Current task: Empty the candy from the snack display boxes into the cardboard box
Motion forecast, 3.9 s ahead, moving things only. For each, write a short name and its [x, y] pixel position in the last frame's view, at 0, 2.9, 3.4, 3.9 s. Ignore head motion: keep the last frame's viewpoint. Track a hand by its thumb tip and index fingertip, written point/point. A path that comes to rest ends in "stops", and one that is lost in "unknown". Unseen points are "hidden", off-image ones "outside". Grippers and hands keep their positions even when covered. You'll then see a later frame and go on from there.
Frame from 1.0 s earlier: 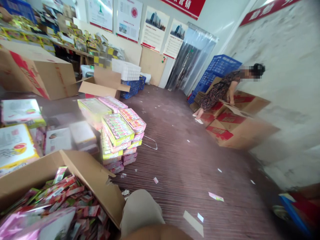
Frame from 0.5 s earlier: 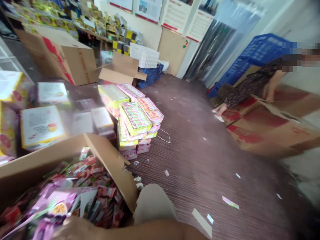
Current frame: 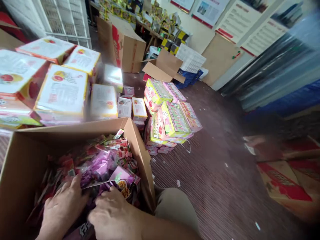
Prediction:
purple passion fruit snack display box: [102, 183] [58, 222] [65, 181] [60, 173]
right hand: [93, 225]/[98, 222] [110, 157]/[107, 161] [106, 156]/[103, 156] [99, 171]/[89, 159]

